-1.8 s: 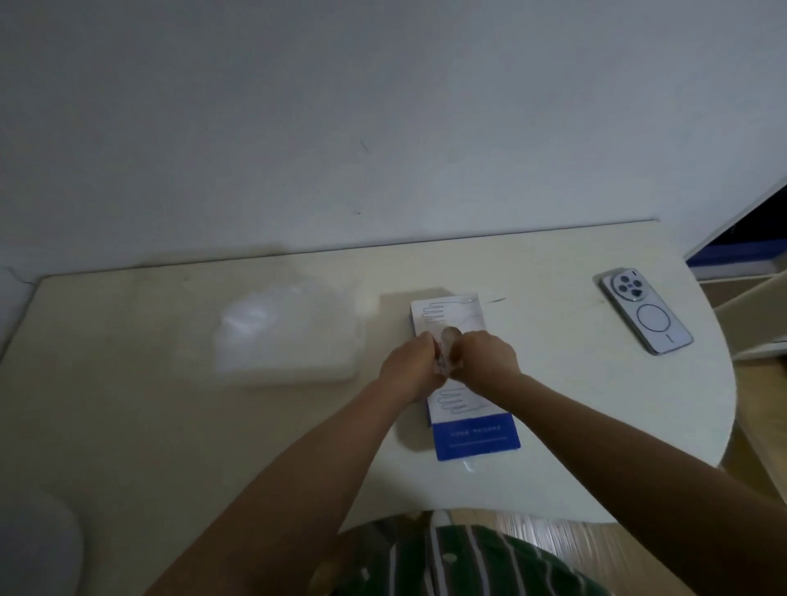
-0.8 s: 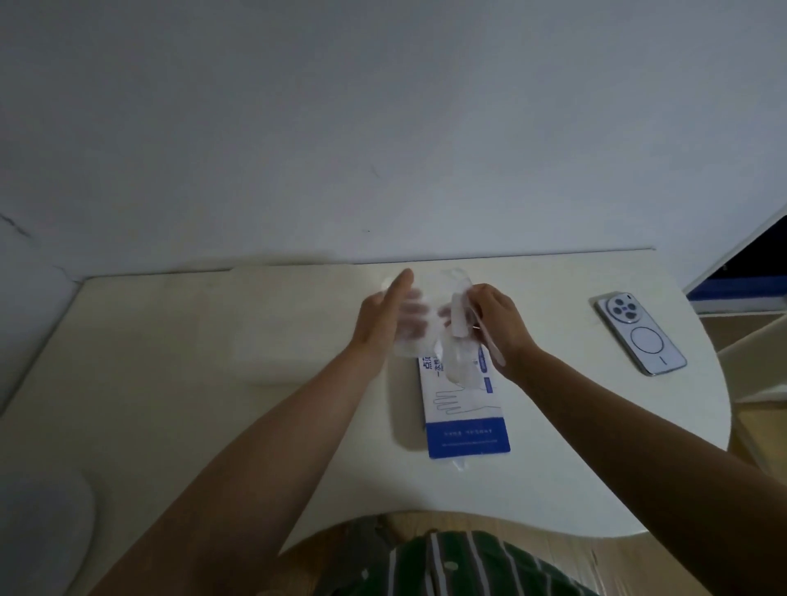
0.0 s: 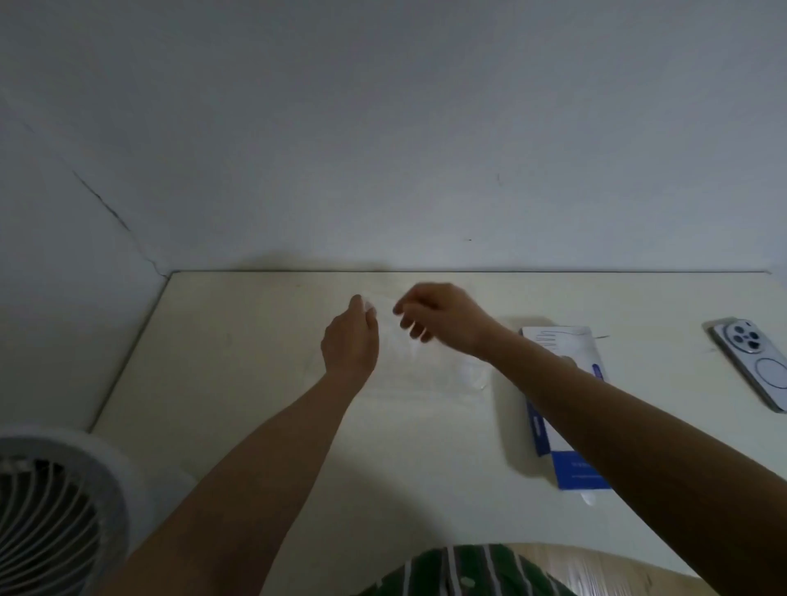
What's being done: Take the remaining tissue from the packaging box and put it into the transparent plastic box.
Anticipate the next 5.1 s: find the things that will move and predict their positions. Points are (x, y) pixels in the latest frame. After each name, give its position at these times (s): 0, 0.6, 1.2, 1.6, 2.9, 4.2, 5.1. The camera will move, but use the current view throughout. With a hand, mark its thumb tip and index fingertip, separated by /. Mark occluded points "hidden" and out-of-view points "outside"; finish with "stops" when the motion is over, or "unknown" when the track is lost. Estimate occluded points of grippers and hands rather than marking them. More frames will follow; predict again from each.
thin translucent plastic glove: hidden hidden hidden hidden (618, 367) (444, 332) (409, 350)
left hand: (367, 305)/(366, 311) (393, 357)/(385, 331) (390, 317)/(387, 315) (540, 314)/(541, 315) (564, 372)/(558, 374) (381, 318)/(381, 296) (401, 355)/(378, 329)
right hand: (409, 305)/(396, 310) (405, 362)/(408, 335) (421, 319)/(413, 312) (549, 342)/(550, 355) (645, 331)/(653, 335) (492, 288)/(491, 277) (419, 353)/(412, 332)

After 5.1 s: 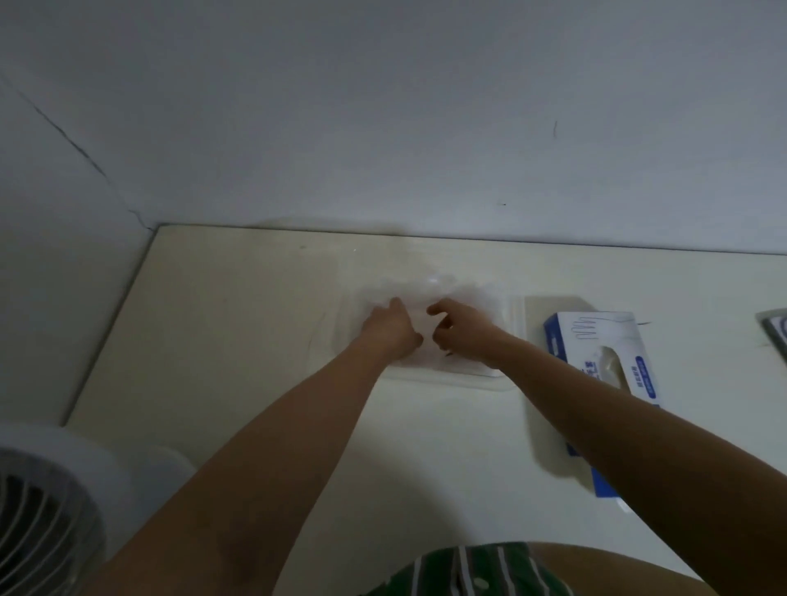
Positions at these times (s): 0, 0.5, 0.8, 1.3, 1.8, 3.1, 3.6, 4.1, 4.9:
blue and white cardboard box: (607, 393) (607, 393) (607, 393) (600, 404) (596, 405) (610, 400) stops
thin translucent plastic glove: hidden hidden hidden hidden (622, 366) (512, 313) (461, 303) (433, 326) (424, 331)
left hand: (418, 334)/(393, 302) (409, 328)/(397, 304) (469, 280)/(469, 280) (606, 376)/(595, 363) (595, 379)/(588, 359) (479, 287)/(477, 258) (389, 284)/(395, 286) (382, 296)/(395, 261) (406, 350)/(388, 302)
right hand: (439, 334)/(431, 308) (440, 337)/(442, 299) (509, 275)/(499, 280) (601, 388)/(610, 380) (627, 349)/(625, 364) (536, 307)/(523, 284) (518, 234)/(497, 225) (427, 331)/(415, 295) (438, 323)/(433, 307)

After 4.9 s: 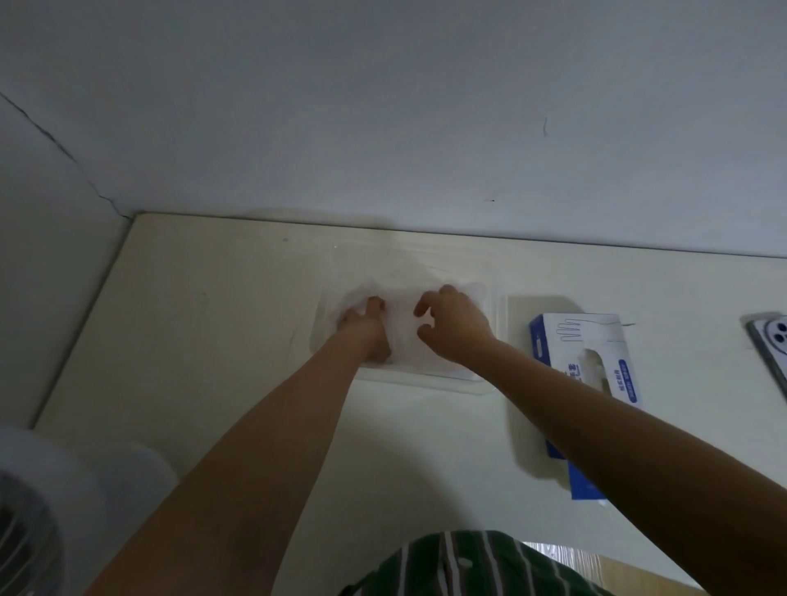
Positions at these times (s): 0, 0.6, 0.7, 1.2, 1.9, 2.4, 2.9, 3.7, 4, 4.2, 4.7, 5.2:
blue and white cardboard box: (592, 396) (592, 396) (592, 396) (583, 406) (576, 407) (589, 400) stops
thin translucent plastic glove: hidden hidden hidden (577, 381) (637, 351) (612, 356) (499, 333) (420, 316) (421, 322) (414, 323) (411, 323) hidden
left hand: (389, 347)/(372, 298) (405, 278)/(396, 270) (448, 261)/(440, 255) (575, 371)/(570, 366) (566, 381)/(560, 365) (582, 275)/(587, 321) (479, 282)/(500, 276) (370, 302)/(371, 266) (403, 327)/(389, 308) (403, 332)/(380, 305) (394, 328)/(381, 314) (583, 319)/(583, 320)
right hand: (421, 322)/(416, 305) (477, 289)/(456, 291) (524, 288)/(503, 290) (579, 387)/(585, 377) (685, 328)/(660, 331) (633, 315)/(619, 331) (535, 283)/(540, 257) (413, 347)/(402, 312) (417, 355)/(396, 328) (430, 345)/(427, 306) (419, 342)/(411, 313) (587, 335)/(578, 341)

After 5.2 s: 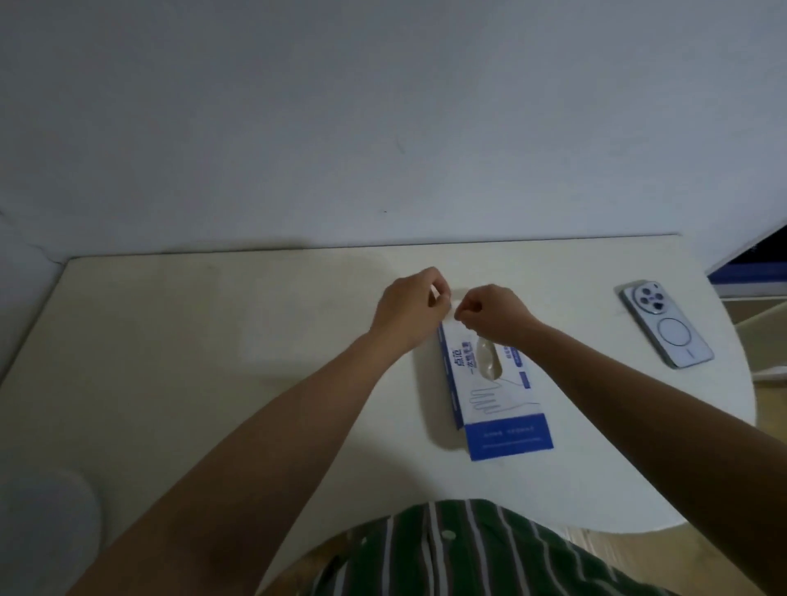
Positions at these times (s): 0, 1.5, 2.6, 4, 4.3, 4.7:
thin translucent plastic glove: hidden (497, 317) (320, 325) (319, 326) hidden hidden
left hand: (444, 295)/(445, 295) (442, 275)/(470, 301) (272, 309)/(263, 278) (307, 331)/(303, 313) (348, 288)/(348, 293) (478, 339)/(476, 337)
right hand: (463, 312)/(459, 319) (525, 286)/(510, 291) (311, 324)/(312, 299) (323, 339)/(320, 312) (403, 290)/(391, 289) (488, 357)/(490, 358)

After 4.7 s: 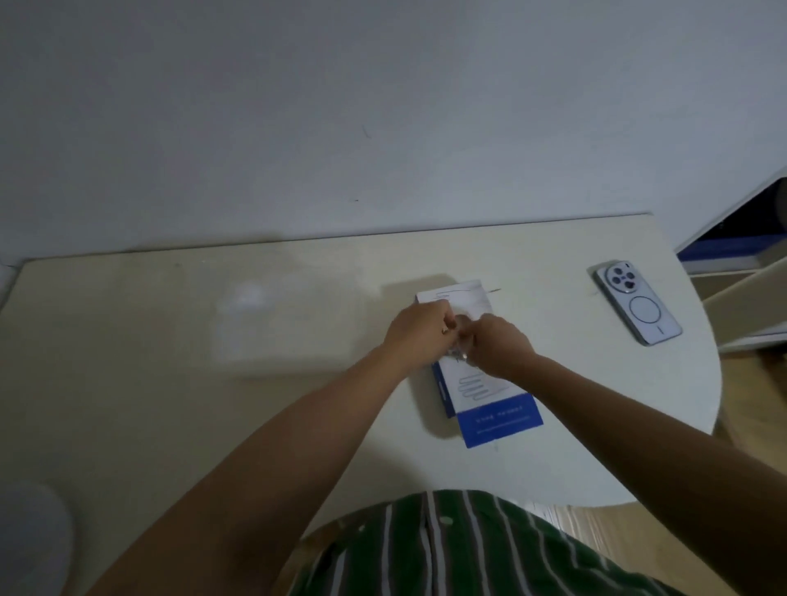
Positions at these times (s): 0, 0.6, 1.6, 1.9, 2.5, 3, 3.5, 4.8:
thin translucent plastic glove: hidden (467, 342) (416, 283) (379, 275) (297, 307) (304, 314) (297, 322) hidden
left hand: (454, 326)/(452, 324) (456, 350)/(450, 339) (396, 277)/(390, 273) (348, 263)/(354, 270) (232, 291)/(239, 289) (260, 305)/(265, 289) (287, 345)/(274, 308) (445, 283)/(444, 288)
right hand: (464, 344)/(467, 344) (472, 323)/(476, 330) (423, 264)/(413, 269) (381, 264)/(370, 260) (327, 215)/(308, 206) (291, 340)/(283, 312) (304, 337)/(317, 298) (474, 343)/(466, 335)

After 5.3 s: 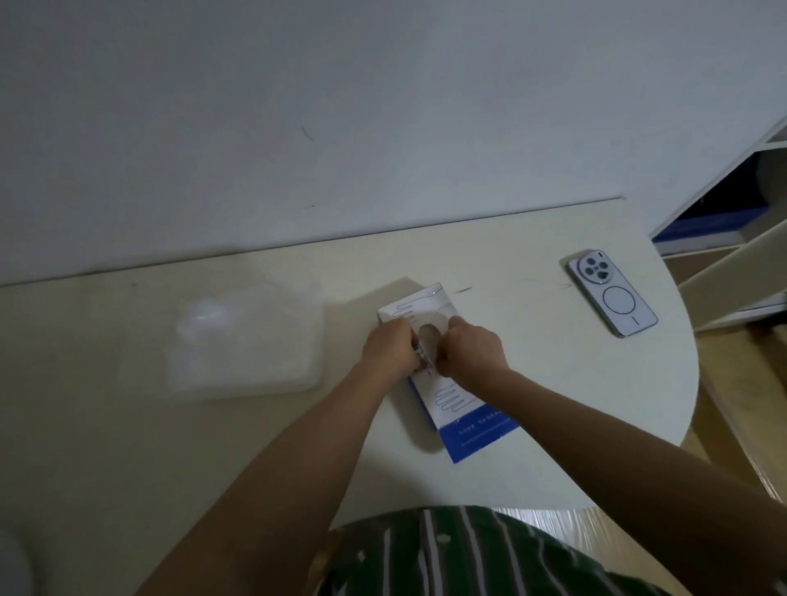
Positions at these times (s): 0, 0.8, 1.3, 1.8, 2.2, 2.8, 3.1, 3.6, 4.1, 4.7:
thin translucent plastic glove: (428, 354) (442, 314) (336, 314) (277, 327) (255, 353) (255, 342) (267, 343) hidden hidden hidden
left hand: (424, 358)/(415, 349) (361, 276)/(395, 289) (308, 283)/(310, 271) (218, 307)/(224, 306) (191, 324)/(193, 311) (245, 361)/(237, 324) (249, 374)/(246, 333) (242, 320)/(237, 316) (364, 364)/(332, 357) (407, 355)/(402, 349)
right hand: (436, 353)/(446, 347) (461, 272)/(447, 280) (356, 274)/(346, 303) (312, 277)/(303, 272) (204, 323)/(186, 336) (255, 371)/(249, 304) (268, 363)/(280, 305) (281, 290)/(263, 294) (407, 401)/(419, 346) (431, 375)/(429, 362)

